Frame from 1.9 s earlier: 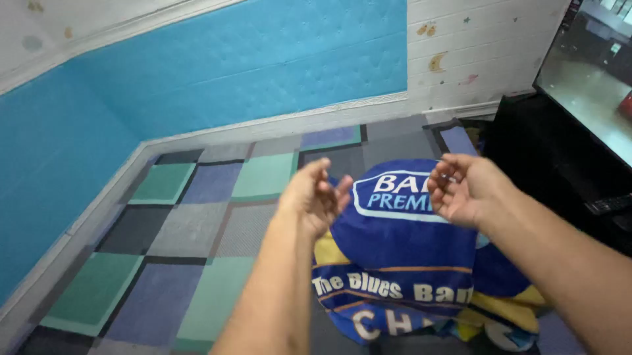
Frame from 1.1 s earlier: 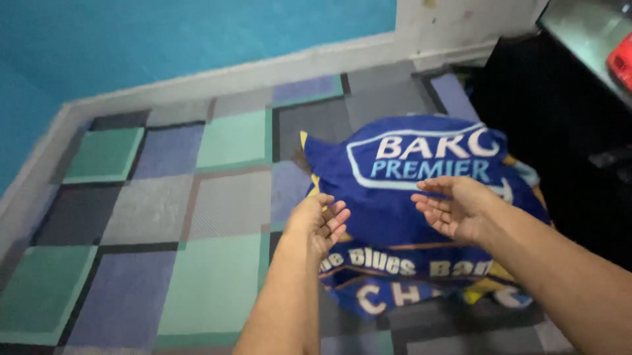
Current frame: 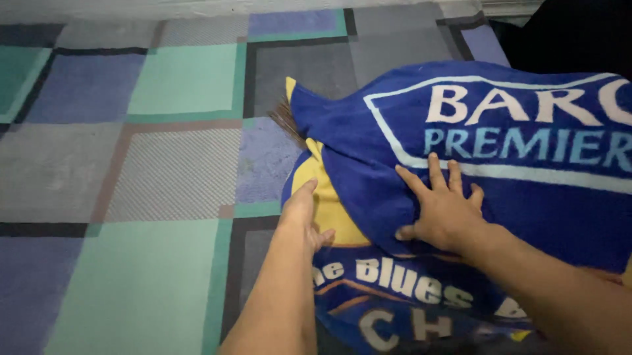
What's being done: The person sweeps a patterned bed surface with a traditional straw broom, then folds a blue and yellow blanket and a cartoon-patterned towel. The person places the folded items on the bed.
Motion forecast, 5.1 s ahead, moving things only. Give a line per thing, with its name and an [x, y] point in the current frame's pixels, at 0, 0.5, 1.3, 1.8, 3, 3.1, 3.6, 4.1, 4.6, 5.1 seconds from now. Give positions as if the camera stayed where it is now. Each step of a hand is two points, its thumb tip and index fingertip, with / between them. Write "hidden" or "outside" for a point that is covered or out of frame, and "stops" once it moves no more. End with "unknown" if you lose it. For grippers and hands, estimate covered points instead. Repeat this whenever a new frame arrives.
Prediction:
blue and yellow blanket: [464, 202] [477, 211] [478, 196] [500, 196] [507, 200] [504, 201] [485, 195] [455, 191] stops
straw broom: [289, 125] [289, 125] [289, 125] [289, 125] [337, 172] [338, 169] [294, 191] [282, 163] [350, 175] [272, 323]
left hand: [313, 178]/[307, 194] [343, 198]/[344, 213] [350, 179]/[362, 174] [381, 155]/[386, 159] [367, 211]/[379, 212] [375, 211]/[390, 216] [306, 195]/[295, 196] [284, 164]/[268, 166] [283, 176]/[289, 187] [166, 262]/[183, 267]
right hand: [399, 240]/[399, 169] [472, 189]/[467, 171] [440, 147]/[449, 117] [434, 146]/[392, 116] [418, 187]/[421, 149] [420, 188]/[421, 150] [419, 183]/[419, 142] [343, 254]/[350, 215] [357, 230]/[360, 169] [308, 312]/[321, 276]

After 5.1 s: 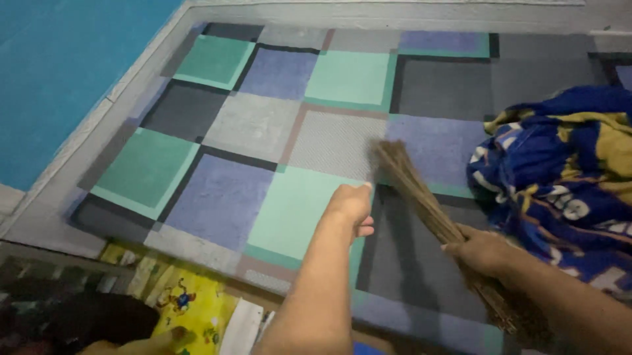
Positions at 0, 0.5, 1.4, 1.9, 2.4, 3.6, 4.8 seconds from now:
straw broom: [444, 229] [396, 211] [455, 186] [438, 141] [366, 142] [184, 194] [245, 152]
left hand: [369, 184]/[367, 195] [318, 191]/[322, 194] [299, 216]/[279, 209] [287, 215]/[272, 203] [274, 195]/[266, 180] [208, 187]/[188, 187] [234, 187]/[214, 179]
right hand: [445, 248]/[451, 231] [419, 222]/[443, 197] [457, 194]/[472, 181] [444, 140]/[459, 129] [385, 153]/[402, 136] [221, 206]/[214, 183] [269, 165]/[282, 137]

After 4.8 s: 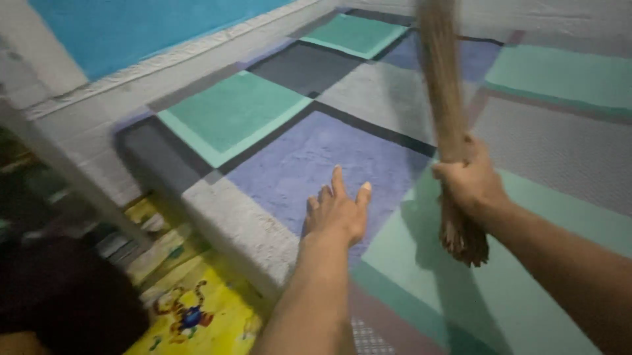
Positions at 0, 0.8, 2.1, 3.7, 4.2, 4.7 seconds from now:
straw broom: [449, 113] [620, 181] [472, 126] [402, 138] hidden hidden
left hand: [366, 185]/[332, 167] [416, 198]/[396, 177] [380, 193]/[371, 168] [365, 212]/[356, 191] stops
right hand: [433, 171]/[465, 136] [569, 223]/[607, 220] [456, 156]/[473, 150] [385, 144]/[405, 133] unknown

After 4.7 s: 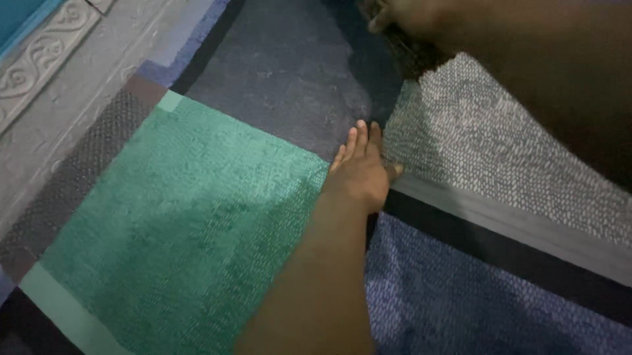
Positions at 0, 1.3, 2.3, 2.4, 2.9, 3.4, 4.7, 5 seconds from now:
straw broom: hidden [359, 34] [277, 64] [279, 44] [251, 89] [144, 166] outside outside
left hand: [399, 162]/[372, 124] [389, 121]/[360, 74] [308, 79]/[256, 95] [299, 79]/[248, 99] [291, 85]/[221, 104] [266, 131]/[160, 124] [612, 78]/[565, 8] [589, 136]/[523, 97]

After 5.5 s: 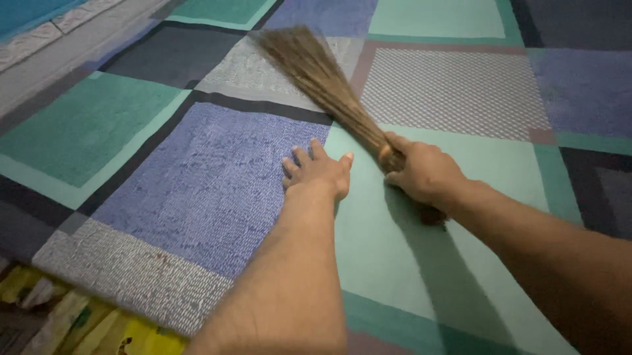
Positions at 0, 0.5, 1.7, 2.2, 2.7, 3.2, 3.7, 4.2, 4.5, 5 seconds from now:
straw broom: [346, 110] [233, 160] [305, 130] [445, 90] [598, 89] [547, 99] outside [520, 124] [408, 139] [303, 182]
left hand: [348, 155]/[312, 140] [299, 161]/[267, 157] [376, 140]/[338, 117] [448, 152]/[413, 136] [508, 169]/[478, 147] [527, 156]/[493, 146] [517, 166]/[476, 158] [463, 187]/[411, 164] [433, 164]/[381, 141] [409, 169]/[360, 150]
right hand: [391, 179]/[393, 130] [326, 225]/[306, 175] [359, 179]/[360, 163] [457, 136]/[457, 125] [579, 128]/[569, 130] [544, 148]/[561, 141] [592, 162]/[592, 161] [528, 193]/[558, 155] [458, 216]/[463, 164] [386, 247]/[384, 232]

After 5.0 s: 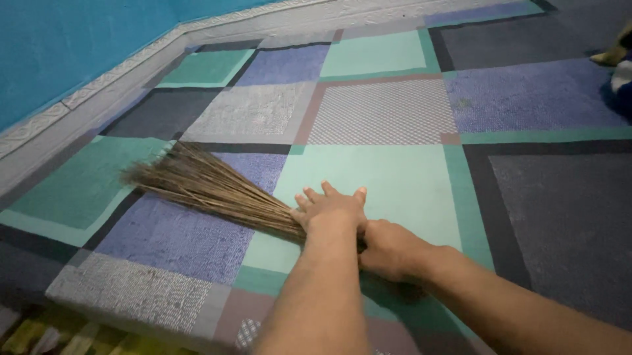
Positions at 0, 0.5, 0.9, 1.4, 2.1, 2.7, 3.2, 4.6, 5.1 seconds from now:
straw broom: [272, 215] [212, 286] [264, 162] [218, 210] [218, 204] [315, 197] [256, 281] [436, 114] [381, 106]
left hand: [361, 193]/[322, 184] [330, 215]/[325, 220] [336, 165]/[330, 174] [270, 204]/[236, 204] [268, 205]/[251, 194] [358, 225]/[359, 203] [348, 258]/[344, 243] [341, 192]/[312, 168] [303, 187]/[275, 167]
right hand: [346, 260]/[347, 249] [301, 294]/[306, 282] [324, 223]/[329, 227] [283, 247]/[283, 234] [299, 253]/[289, 216] [398, 246]/[385, 207] [408, 270]/[365, 253] [424, 169]/[448, 146] [376, 164]/[405, 134]

